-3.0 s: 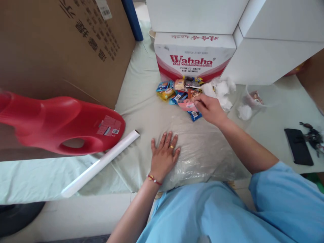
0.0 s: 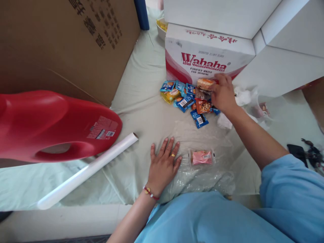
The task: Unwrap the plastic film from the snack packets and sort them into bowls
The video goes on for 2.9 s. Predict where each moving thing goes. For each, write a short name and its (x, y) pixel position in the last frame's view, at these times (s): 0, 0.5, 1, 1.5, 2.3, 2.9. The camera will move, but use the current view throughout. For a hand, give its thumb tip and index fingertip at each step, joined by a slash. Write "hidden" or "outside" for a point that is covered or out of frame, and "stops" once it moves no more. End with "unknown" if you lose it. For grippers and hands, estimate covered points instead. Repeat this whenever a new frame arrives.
clear plastic film sheet: (202, 164) (202, 164) (202, 164) (202, 164) (203, 167) (203, 153)
yellow snack packet: (171, 96) (171, 96) (167, 100) (227, 110) (226, 127) (226, 127)
light blue snack packet: (168, 86) (168, 86) (165, 91) (168, 107) stops
left hand: (180, 157)/(180, 143) (180, 157)/(180, 143) (180, 157)/(180, 143) (178, 156)/(180, 143) (171, 182)/(174, 181) (166, 145)/(166, 141)

